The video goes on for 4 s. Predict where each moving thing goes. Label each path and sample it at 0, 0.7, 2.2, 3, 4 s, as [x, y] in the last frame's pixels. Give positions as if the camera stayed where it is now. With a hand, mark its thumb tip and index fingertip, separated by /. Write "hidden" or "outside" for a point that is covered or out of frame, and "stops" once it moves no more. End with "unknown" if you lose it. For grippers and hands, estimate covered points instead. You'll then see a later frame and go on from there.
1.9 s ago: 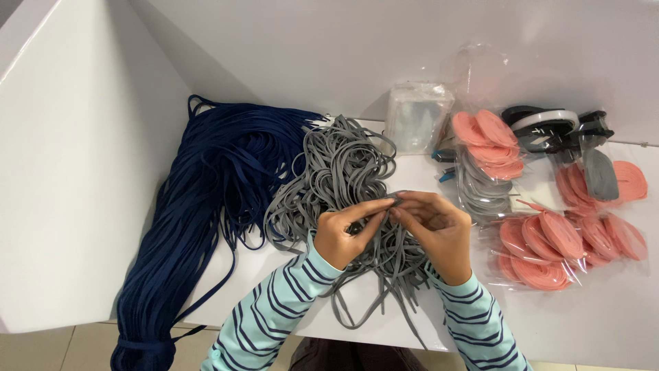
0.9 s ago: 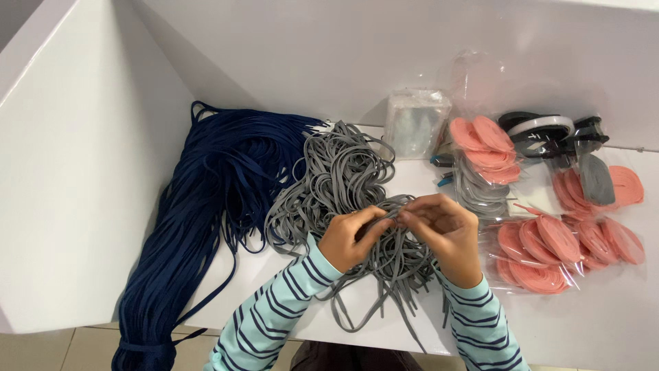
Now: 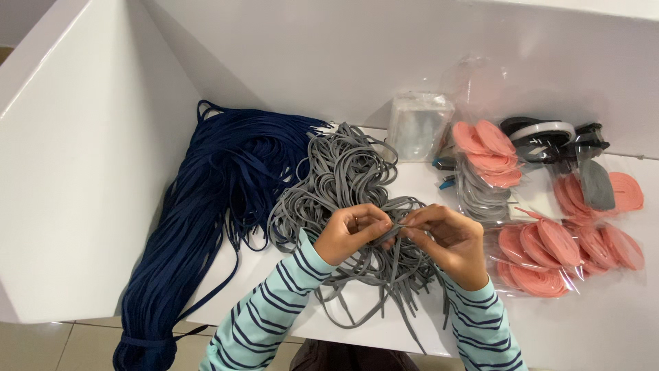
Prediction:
gray flat shoelace pair: [397, 225] [399, 219] [420, 206] [397, 220] [400, 228]
left hand: [392, 224]/[398, 225] [389, 221]/[393, 222] [317, 186]/[310, 194] [392, 222]/[393, 222] [390, 234]/[390, 248]
right hand: [405, 234]/[409, 226] [411, 225]/[415, 206] [442, 206]/[450, 199] [403, 223]/[406, 205] [411, 227]/[411, 216]

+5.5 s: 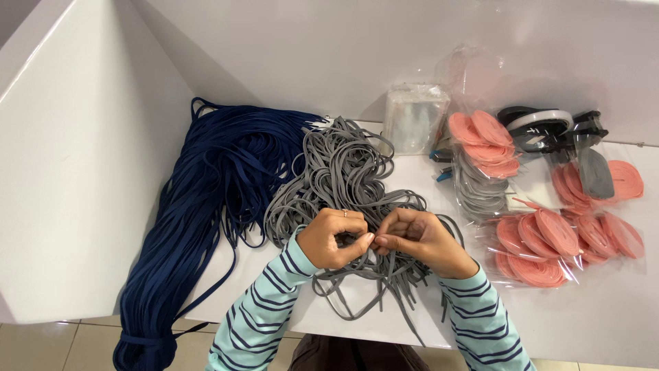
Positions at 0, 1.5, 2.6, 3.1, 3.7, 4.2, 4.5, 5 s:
gray flat shoelace pair: [373, 243] [382, 220] [385, 218] [388, 214] [389, 223] [389, 223] [389, 221] [384, 210]
left hand: [373, 230]/[353, 250] [372, 227]/[370, 218] [383, 221]/[380, 213] [366, 212]/[364, 216] [383, 228]/[380, 219] [385, 227]/[381, 223] [387, 228]/[382, 221] [380, 209]/[381, 202]
right hand: [377, 242]/[376, 238] [398, 224]/[394, 216] [390, 229]/[387, 211] [402, 215]/[400, 208] [401, 223]/[397, 214] [399, 223]/[396, 214] [400, 221]/[397, 212] [389, 219]/[388, 212]

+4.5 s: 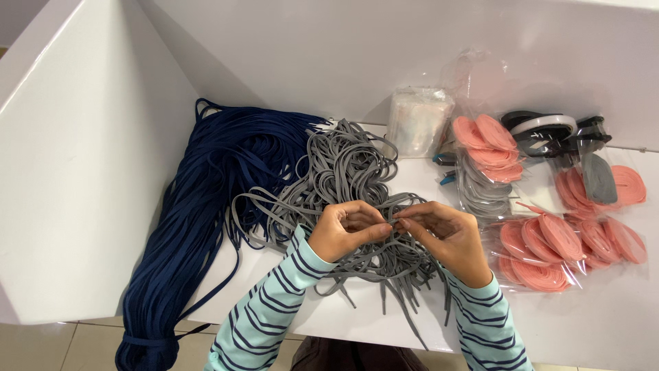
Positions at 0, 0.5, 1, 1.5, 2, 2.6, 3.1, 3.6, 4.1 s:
gray flat shoelace pair: [392, 223] [387, 212] [395, 216] [395, 216] [401, 210] [401, 213] [397, 218] [395, 222] [393, 222]
left hand: [390, 230]/[385, 223] [383, 211]/[384, 203] [388, 215]/[394, 208] [388, 216]/[398, 209] [392, 218]/[401, 209] [394, 222]/[395, 211] [391, 224]/[394, 213] [385, 225]/[390, 216] [388, 224]/[388, 217]

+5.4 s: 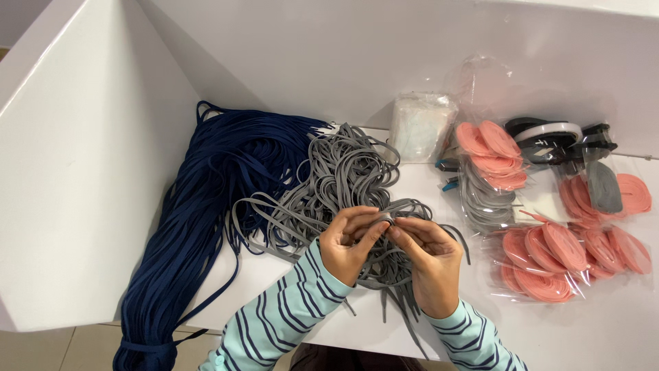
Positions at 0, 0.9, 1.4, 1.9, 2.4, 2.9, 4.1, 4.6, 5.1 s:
gray flat shoelace pair: [388, 218] [389, 219] [401, 215] [403, 219] [401, 218] [396, 219] [397, 223] stops
left hand: [385, 227]/[375, 213] [383, 227]/[382, 218] [392, 232]/[397, 214] [392, 227]/[397, 214] [395, 230]/[393, 216] [393, 231]/[389, 214] [394, 236]/[393, 218] [386, 227]/[387, 214] [387, 225]/[387, 216]
right hand: [393, 234]/[398, 222] [395, 234]/[399, 222] [402, 230]/[406, 207] [405, 219]/[408, 211] [403, 219]/[407, 210] [395, 229]/[402, 209] [395, 227]/[401, 218] [392, 229]/[397, 221] [396, 233]/[400, 220]

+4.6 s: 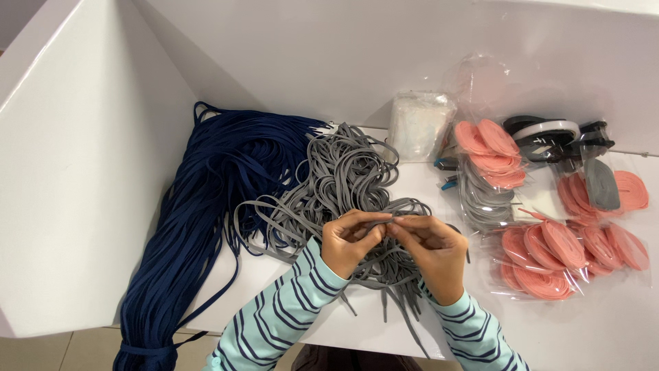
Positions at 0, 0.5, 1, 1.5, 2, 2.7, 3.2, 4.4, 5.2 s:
gray flat shoelace pair: [390, 222] [392, 224] [391, 224] [389, 221] [394, 220] [396, 221] [451, 201] [391, 225] [402, 222]
left hand: [386, 227]/[386, 213] [387, 224]/[387, 215] [384, 224]/[384, 214] [384, 228]/[380, 217] [389, 229]/[391, 212] [392, 230]/[396, 220] [317, 198]/[324, 184] [386, 226]/[385, 216] [391, 230]/[393, 219]
right hand: [391, 228]/[397, 220] [395, 232]/[399, 219] [396, 231]/[400, 221] [398, 234]/[400, 225] [395, 236]/[399, 213] [393, 229]/[395, 216] [468, 200]/[469, 195] [391, 238]/[398, 225] [405, 220]/[402, 210]

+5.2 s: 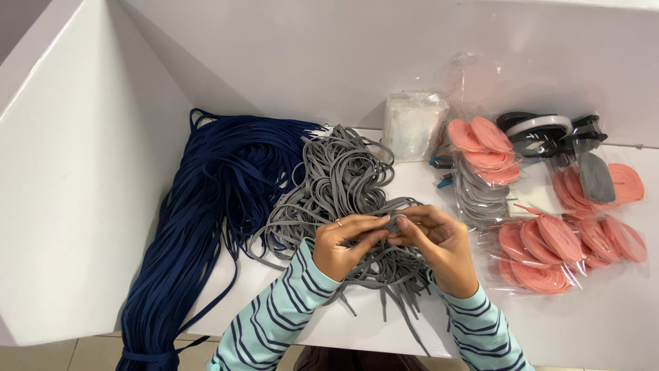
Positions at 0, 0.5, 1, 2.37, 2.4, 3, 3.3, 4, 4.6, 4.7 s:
gray flat shoelace pair: [396, 223] [389, 225] [386, 220] [397, 224] [397, 226] [394, 230] stops
right hand: [399, 220]/[396, 211] [392, 237]/[393, 222] [390, 231]/[387, 220] [393, 232]/[394, 215] [392, 235]/[394, 214] [403, 225]/[398, 219] [397, 233]/[394, 225] [384, 241]/[384, 223] [397, 239]/[393, 230] [392, 240]/[390, 230]

